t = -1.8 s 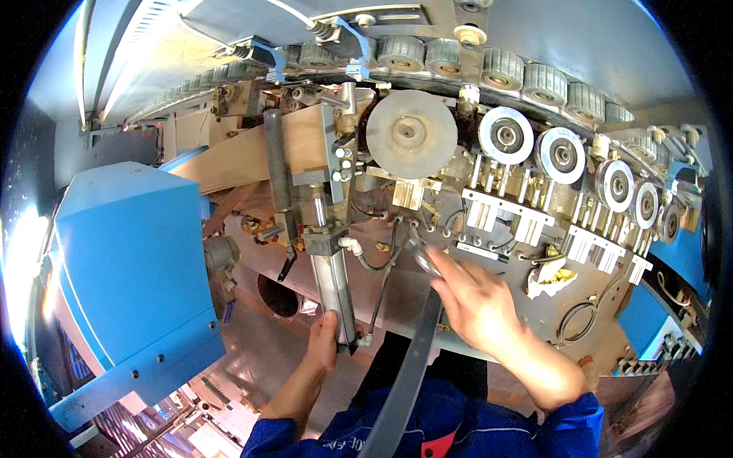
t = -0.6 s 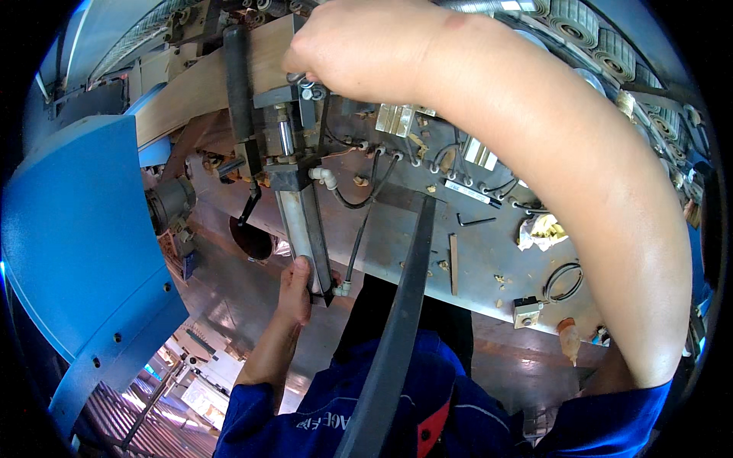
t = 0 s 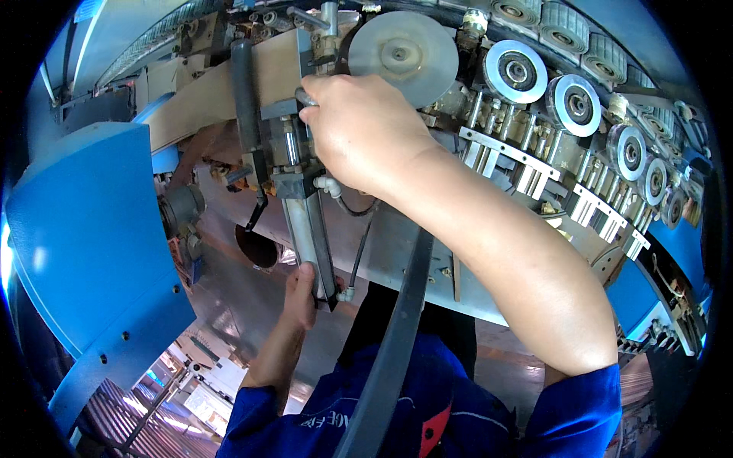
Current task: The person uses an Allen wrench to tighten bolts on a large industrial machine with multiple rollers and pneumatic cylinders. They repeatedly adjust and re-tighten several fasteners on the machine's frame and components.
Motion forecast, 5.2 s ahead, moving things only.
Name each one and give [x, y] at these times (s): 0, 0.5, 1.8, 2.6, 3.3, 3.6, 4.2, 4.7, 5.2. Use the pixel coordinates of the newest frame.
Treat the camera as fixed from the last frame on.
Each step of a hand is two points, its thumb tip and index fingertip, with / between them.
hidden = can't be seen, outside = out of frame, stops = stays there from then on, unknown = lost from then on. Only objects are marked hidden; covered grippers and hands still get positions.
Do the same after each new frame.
L-shaped silver socket wrench: [305, 97] [309, 111] [499, 271] [494, 276] stops
left hand: [303, 263]/[332, 272] [301, 263]/[327, 264] [276, 286]/[302, 273] [321, 393]/[316, 382] [250, 358]/[251, 353] [230, 324]/[235, 324] [102, 226]/[101, 224] [60, 174]/[55, 171] [55, 163]/[48, 163]
right hand: [315, 114]/[320, 95] [290, 125]/[320, 93] [468, 280]/[485, 257] [467, 327]/[469, 330] [271, 274]/[276, 276] [196, 241]/[201, 239] [186, 224]/[192, 229] [148, 184]/[148, 185] [142, 211]/[143, 213]

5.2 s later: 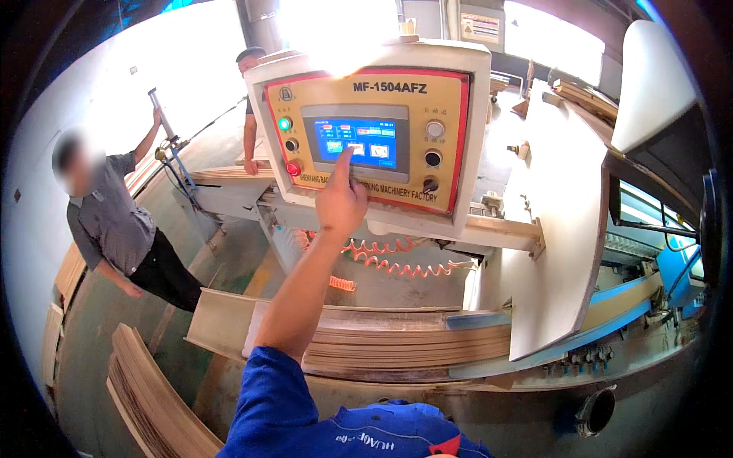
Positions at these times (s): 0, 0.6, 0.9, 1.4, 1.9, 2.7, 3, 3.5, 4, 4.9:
left hand: [352, 186]/[347, 150] [371, 213]/[378, 179] [411, 261]/[417, 241] [483, 455]/[491, 442] [476, 445]/[466, 445] [611, 442]/[607, 441] [641, 423]/[638, 426] [671, 346]/[666, 345] [671, 317]/[665, 322] [671, 317]/[666, 328]
right hand: [492, 436]/[488, 440] [480, 448]/[472, 456] outside outside outside unknown

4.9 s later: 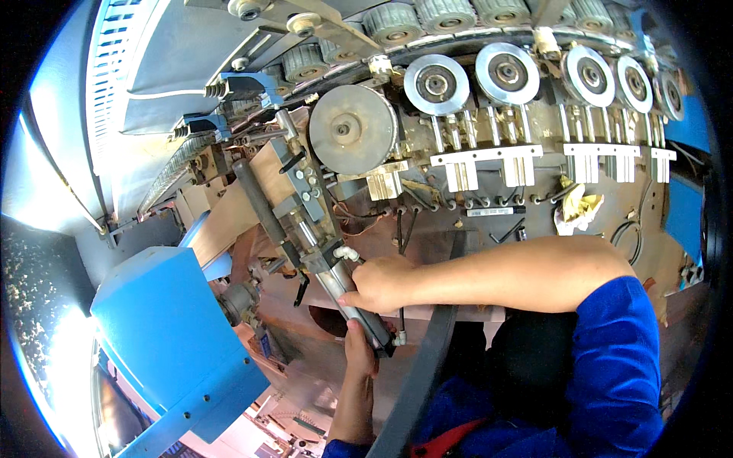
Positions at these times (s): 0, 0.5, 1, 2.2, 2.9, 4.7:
right hand: [341, 302]/[368, 291] [355, 304]/[377, 290] [311, 200]/[302, 187] [297, 203]/[292, 196] [295, 202]/[291, 196] [290, 203]/[283, 198]

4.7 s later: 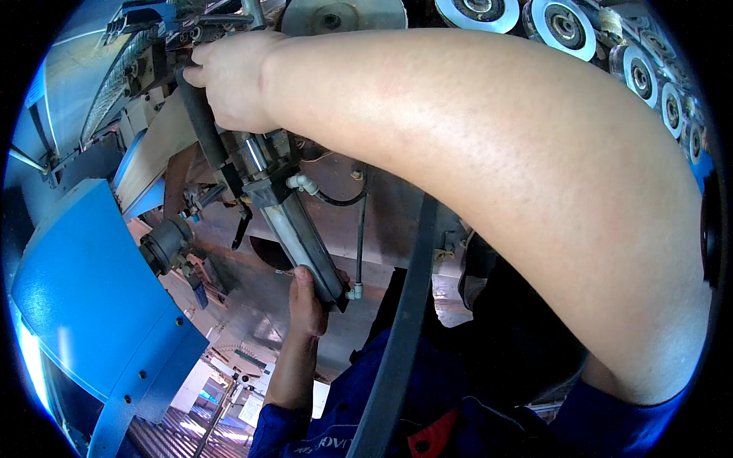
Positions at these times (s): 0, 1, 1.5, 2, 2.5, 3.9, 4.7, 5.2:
right hand: [239, 114]/[231, 108] [261, 123]/[245, 117] [241, 118]/[229, 109] [254, 132]/[250, 113] [268, 132]/[260, 109] [274, 128]/[262, 108] [335, 229]/[356, 205] [283, 127]/[280, 114]

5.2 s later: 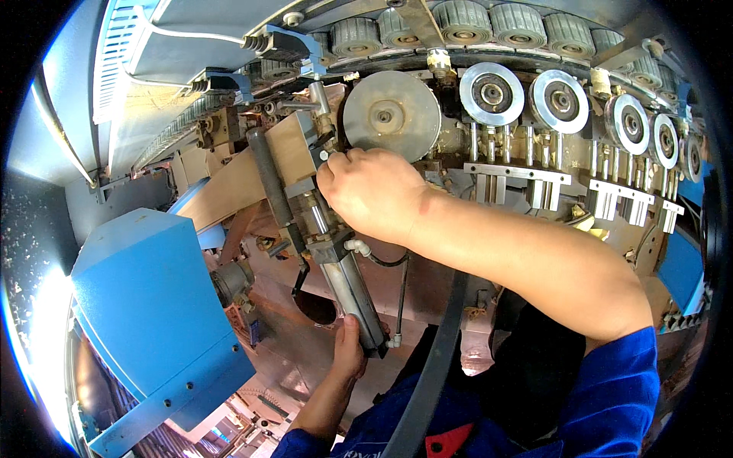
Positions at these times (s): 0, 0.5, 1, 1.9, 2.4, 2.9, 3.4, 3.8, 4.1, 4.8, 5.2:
L-shaped silver socket wrench: hidden hidden hidden hidden hidden [572, 271] [572, 271] [572, 271] [572, 271] [545, 260] [461, 232]
left hand: [346, 314]/[376, 318] [347, 315]/[375, 315] [346, 315]/[374, 314] [346, 317]/[373, 315] [345, 314]/[374, 313] [341, 316]/[372, 311] [353, 321]/[372, 313] [353, 323]/[374, 313] [343, 324]/[366, 312] [352, 279]/[336, 260] [373, 246]/[350, 209]
right hand: [346, 198]/[343, 187] [333, 196]/[333, 188] [330, 198]/[332, 191] [337, 198]/[337, 190] [338, 198]/[338, 190] [485, 266]/[494, 256] [498, 314]/[505, 309] [502, 314]/[507, 306] [506, 306]/[512, 296] [553, 285]/[557, 279] [484, 272]/[482, 253]

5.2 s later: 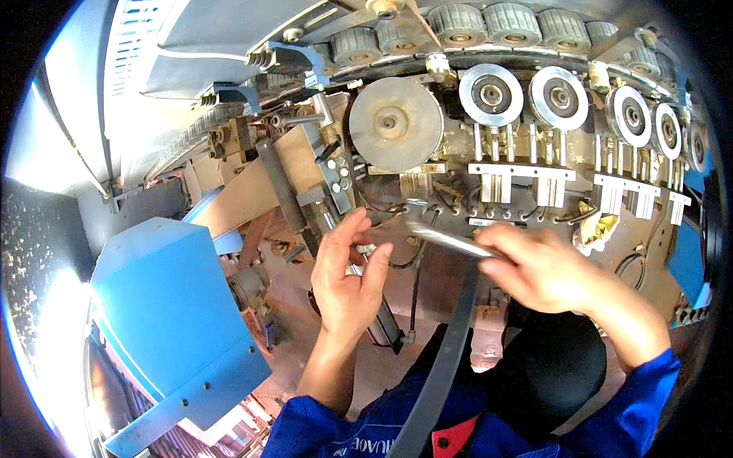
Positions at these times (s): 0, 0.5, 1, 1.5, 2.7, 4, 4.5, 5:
L-shaped silver socket wrench: [454, 240] [363, 183] [328, 162] [338, 154] [354, 166] [531, 260] stops
left hand: [384, 248]/[360, 212] [327, 192]/[315, 179] [326, 181]/[310, 172] [334, 177]/[318, 171] [324, 185]/[318, 173] [344, 175]/[333, 175] [330, 169]/[318, 159] [335, 162]/[320, 159]
right hand: [492, 271]/[490, 253] [454, 163]/[446, 165] [420, 147]/[404, 141] [404, 131]/[397, 126] [435, 159]/[431, 155] [535, 291]/[533, 290] [533, 293]/[532, 297] [534, 290]/[528, 297]

